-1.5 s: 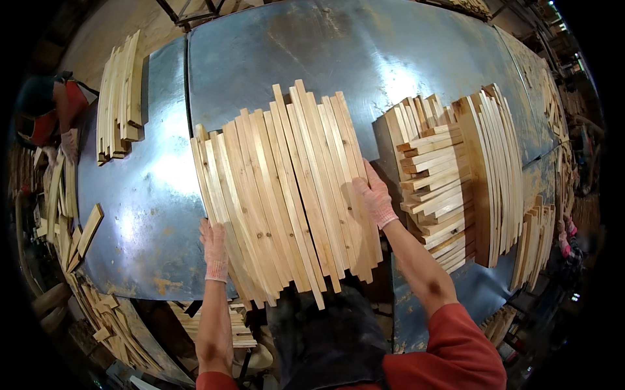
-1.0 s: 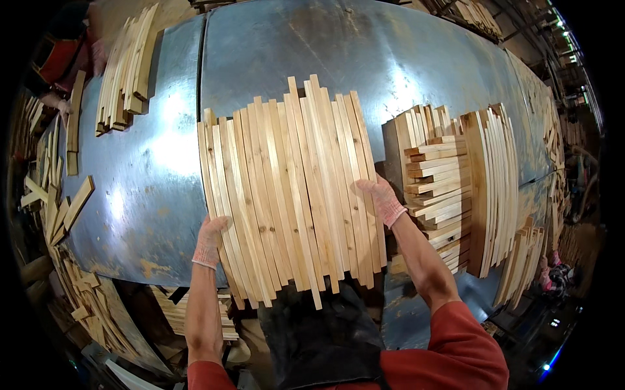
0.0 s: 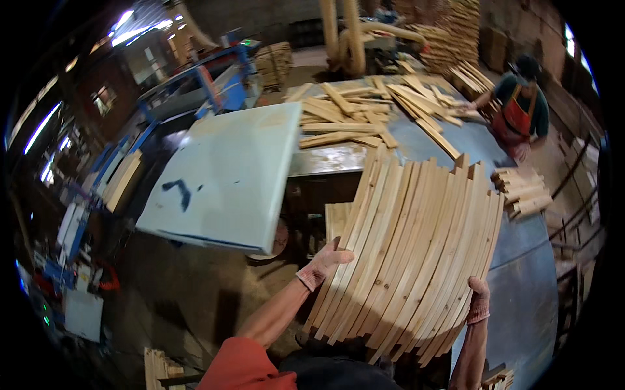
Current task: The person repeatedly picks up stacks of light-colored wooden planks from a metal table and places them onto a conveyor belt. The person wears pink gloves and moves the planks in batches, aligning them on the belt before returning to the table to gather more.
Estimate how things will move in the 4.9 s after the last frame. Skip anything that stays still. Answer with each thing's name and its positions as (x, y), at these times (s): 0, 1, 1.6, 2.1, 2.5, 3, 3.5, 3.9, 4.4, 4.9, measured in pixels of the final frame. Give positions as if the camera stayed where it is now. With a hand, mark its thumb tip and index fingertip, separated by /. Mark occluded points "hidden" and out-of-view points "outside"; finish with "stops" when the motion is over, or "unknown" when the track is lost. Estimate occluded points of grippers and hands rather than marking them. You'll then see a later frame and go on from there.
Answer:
wide batch of knotty wooden planks: (410, 255) (239, 232) (179, 187) (139, 184) (132, 184) (128, 185) (127, 183) (127, 186) (124, 186) (114, 189)
left hand: (353, 256)/(359, 239) (191, 228)/(201, 228) (160, 187)/(153, 181) (131, 185)/(126, 179) (124, 186)/(119, 179) (121, 193)/(122, 184) (124, 200)/(126, 190) (121, 204)/(124, 192) (118, 202)/(121, 192) (116, 226)/(123, 223)
right hand: (475, 283)/(469, 270) (304, 200)/(305, 205) (219, 174)/(218, 178) (156, 176)/(159, 177) (142, 174)/(150, 176) (144, 180)/(155, 182) (138, 194)/(143, 196) (135, 200)/(149, 196) (124, 242)/(135, 239) (160, 316)/(171, 321)

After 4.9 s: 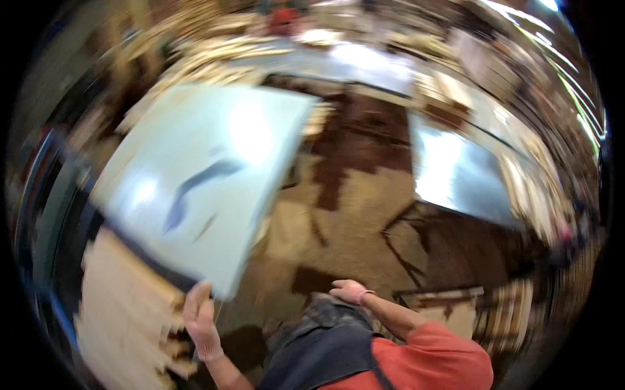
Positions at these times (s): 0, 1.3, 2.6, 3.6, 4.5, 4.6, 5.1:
small bunch of long wooden planks: hidden hidden (527, 207) (517, 204) (500, 235) (502, 249) (452, 341)
left hand: (206, 306)/(204, 288) (344, 198)/(342, 204) (447, 200)/(447, 203) (488, 202)/(483, 205) (499, 242)/(497, 243) (499, 256)/(497, 257) (464, 238)/(460, 239)
right hand: (330, 293)/(332, 288) (406, 258)/(406, 258) (524, 230)/(529, 226) (510, 213)/(507, 215) (485, 243)/(495, 249) (488, 256)/(497, 263) (443, 337)/(440, 345)

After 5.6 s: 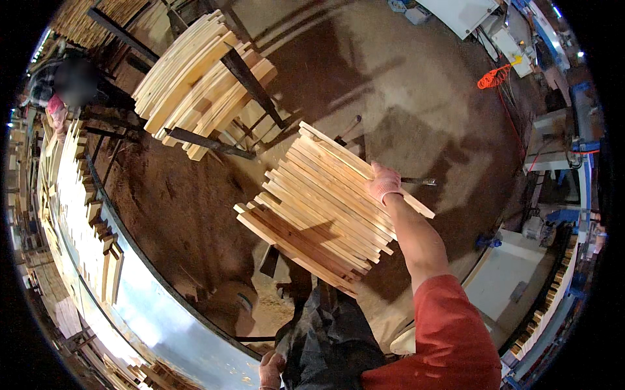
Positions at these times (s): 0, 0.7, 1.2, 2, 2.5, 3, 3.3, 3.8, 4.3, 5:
wide batch of uneven wooden planks: (96, 255) (96, 255) (96, 255) (96, 255) (100, 250) (110, 287) (120, 295) (129, 297) (118, 302) (113, 328)
left hand: (272, 353)/(276, 358) (276, 346)/(277, 343) (248, 346)/(252, 341) (181, 329)/(183, 332) (135, 282)/(143, 281) (141, 316)/(151, 321) (150, 319)/(164, 325) (167, 331)/(177, 340) (145, 331)/(153, 327) (142, 355)/(156, 349)
right hand: (368, 182)/(376, 161) (350, 206)/(364, 184) (269, 235)/(273, 212) (124, 222)/(127, 203) (99, 182)/(104, 179) (113, 224)/(120, 217) (109, 234)/(113, 223) (103, 246)/(102, 239) (98, 267)/(105, 264) (86, 281)/(101, 275)

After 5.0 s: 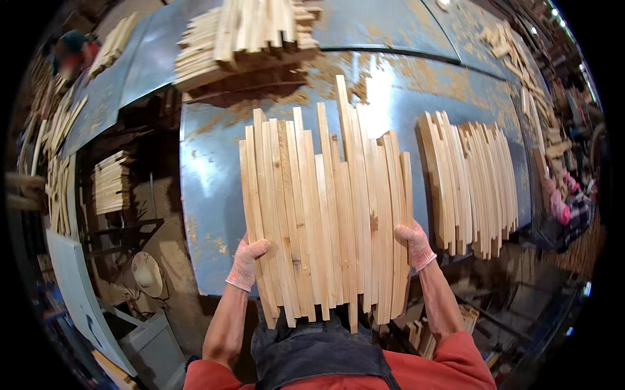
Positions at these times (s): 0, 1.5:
wide batch of uneven wooden planks: (325, 214) (86, 335)
left hand: (268, 245)/(269, 226) (99, 359)/(103, 352)
right hand: (399, 231)/(389, 213) (73, 303)/(78, 301)

